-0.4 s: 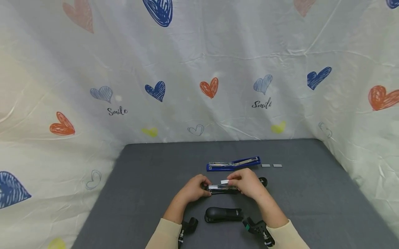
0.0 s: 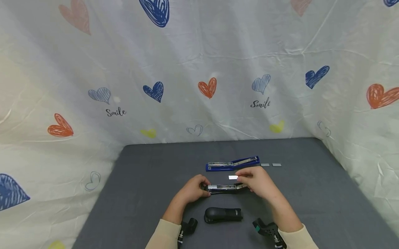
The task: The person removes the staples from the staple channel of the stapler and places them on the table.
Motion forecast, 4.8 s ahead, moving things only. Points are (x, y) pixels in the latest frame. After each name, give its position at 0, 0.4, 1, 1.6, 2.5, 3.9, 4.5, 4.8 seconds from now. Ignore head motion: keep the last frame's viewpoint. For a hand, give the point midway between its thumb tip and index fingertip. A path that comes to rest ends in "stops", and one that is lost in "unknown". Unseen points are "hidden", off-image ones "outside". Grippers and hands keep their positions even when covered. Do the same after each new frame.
silver staple strip: (233, 178) (246, 176) (263, 172) (277, 172) (271, 185) stops
right hand: (235, 177) (248, 175) (265, 172) (280, 172) (273, 186) (270, 170) (250, 168) (236, 171)

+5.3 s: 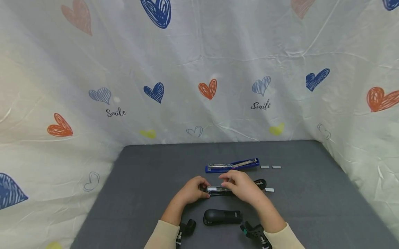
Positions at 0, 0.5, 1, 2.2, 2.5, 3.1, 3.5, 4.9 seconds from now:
silver staple strip: (212, 188) (212, 188) (212, 188) (213, 185) (219, 181) (240, 175) (252, 173) (283, 189)
right hand: (219, 182) (215, 191) (215, 192) (214, 184) (221, 182) (242, 174) (254, 173) (285, 189)

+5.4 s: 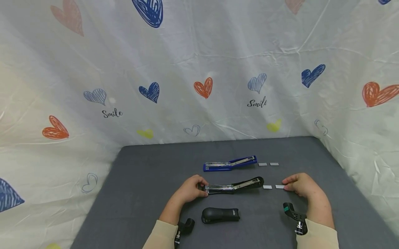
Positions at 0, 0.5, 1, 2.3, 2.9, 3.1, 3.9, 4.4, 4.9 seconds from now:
black stapler: (221, 215) (221, 215) (221, 215) (210, 215) (205, 215) (205, 215) (218, 215) (225, 215) (230, 215)
left hand: (207, 191) (207, 189) (202, 199) (206, 219) stops
right hand: (283, 186) (278, 179) (253, 180) (206, 210) (204, 218) (204, 218) (215, 209) (233, 205) (251, 207)

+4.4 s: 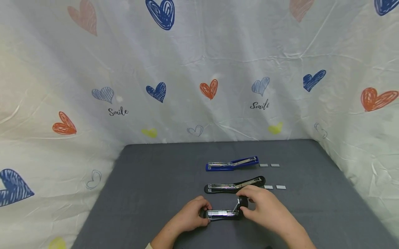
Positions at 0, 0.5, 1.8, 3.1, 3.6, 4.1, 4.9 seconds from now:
right hand: (237, 203) (255, 205) (251, 199) (226, 219) (223, 215) (224, 215) (220, 212)

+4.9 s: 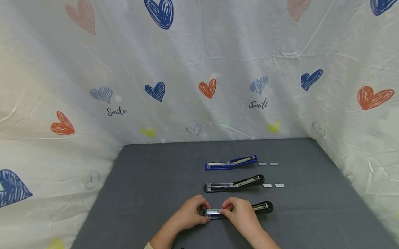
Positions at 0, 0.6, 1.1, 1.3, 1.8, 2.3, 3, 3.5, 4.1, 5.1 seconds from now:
black stapler: (222, 216) (224, 216) (230, 214) (231, 214) stops
silver staple strip: (221, 211) (223, 210) (227, 206) (232, 204) (248, 201) (264, 199) (283, 204) (278, 212) stops
right hand: (220, 211) (222, 211) (228, 207) (233, 205) (249, 201) (266, 199) (284, 205) (279, 213) (277, 214) (268, 194)

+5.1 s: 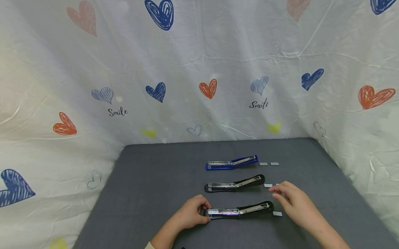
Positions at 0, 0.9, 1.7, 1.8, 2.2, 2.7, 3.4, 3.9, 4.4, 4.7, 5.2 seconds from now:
black stapler: (234, 213) (234, 213) (222, 215) (222, 215) (219, 215) (220, 215) (216, 217) (257, 208) (221, 215) (226, 214) (233, 213)
silver staple strip: (213, 211) (213, 211) (213, 211) (213, 211) (213, 211) (213, 211) (213, 211) (212, 210) (214, 207) (220, 205) (239, 198)
right hand: (269, 194) (238, 197) (219, 209) (219, 210) (217, 214) (218, 216) (215, 214) (210, 210) (215, 207) (222, 204) (242, 197)

